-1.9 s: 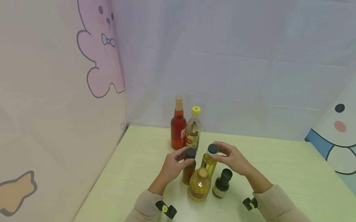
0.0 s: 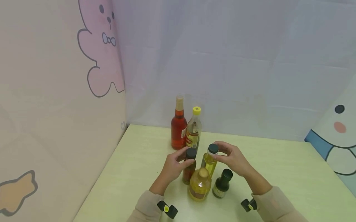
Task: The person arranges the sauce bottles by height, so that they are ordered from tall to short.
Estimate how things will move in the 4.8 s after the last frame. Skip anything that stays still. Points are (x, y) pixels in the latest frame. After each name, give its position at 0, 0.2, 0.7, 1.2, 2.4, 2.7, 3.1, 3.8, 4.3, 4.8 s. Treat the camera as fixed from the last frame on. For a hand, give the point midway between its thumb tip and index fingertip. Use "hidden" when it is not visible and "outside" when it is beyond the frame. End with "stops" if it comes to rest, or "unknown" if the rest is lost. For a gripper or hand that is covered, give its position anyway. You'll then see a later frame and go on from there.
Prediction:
slim clear bottle of yellow oil with dark cap: (210, 162) (209, 161) (210, 159) (210, 157) (210, 149) (209, 146) (209, 144) (208, 140) (208, 138) (206, 137)
right hand: (210, 151) (210, 150) (211, 148) (212, 144) (212, 134) (212, 131) (210, 129) (210, 125) (209, 124) (208, 122)

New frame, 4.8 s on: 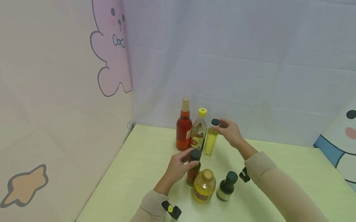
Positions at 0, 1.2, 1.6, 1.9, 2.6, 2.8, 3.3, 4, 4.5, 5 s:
right hand: (214, 124) (214, 124) (217, 127) (220, 130) (225, 139) (227, 142) (228, 152) (230, 164) (230, 171) (230, 176)

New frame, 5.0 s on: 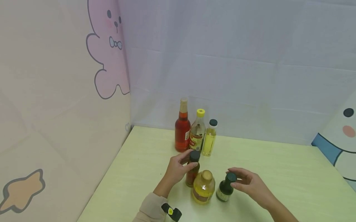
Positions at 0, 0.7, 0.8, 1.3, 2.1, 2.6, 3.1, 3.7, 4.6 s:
small red-labelled bottle with black cap: (192, 170) (192, 170) (192, 170) (192, 170) (192, 170) (192, 170) (192, 168) (193, 167) (199, 164)

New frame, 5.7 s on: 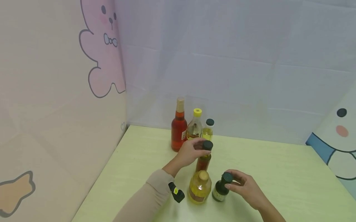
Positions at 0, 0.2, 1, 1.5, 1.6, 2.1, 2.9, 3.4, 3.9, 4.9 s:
small red-labelled bottle with black cap: (204, 160) (206, 158) (211, 156) (214, 154) (214, 153) (214, 150) (216, 147) stops
left hand: (208, 147) (210, 146) (216, 144) (220, 141) (220, 140) (219, 138) (222, 135) (222, 133) (222, 131) (221, 128)

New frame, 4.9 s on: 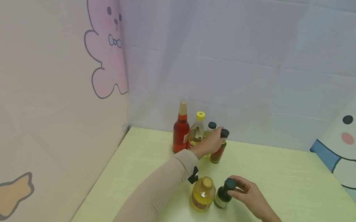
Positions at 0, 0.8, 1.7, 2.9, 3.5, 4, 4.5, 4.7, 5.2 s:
left hand: (224, 132) (223, 134) (219, 137) (214, 150) (213, 160) (210, 166) (210, 173) (210, 177) (210, 186)

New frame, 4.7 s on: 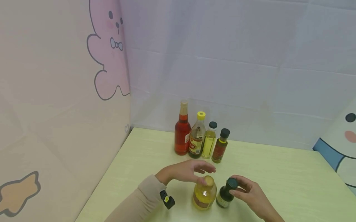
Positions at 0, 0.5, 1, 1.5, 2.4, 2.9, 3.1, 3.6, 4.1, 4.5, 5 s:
round yellow bottle with gold cap: (205, 193) (205, 193) (205, 193) (205, 193) (205, 193) (205, 192) (204, 190) (204, 185) (203, 178) (205, 172) (209, 166)
left hand: (211, 176) (211, 184) (211, 186) (209, 186) (209, 185) (209, 183) (209, 182) (208, 177) (207, 171) (208, 165) (212, 158)

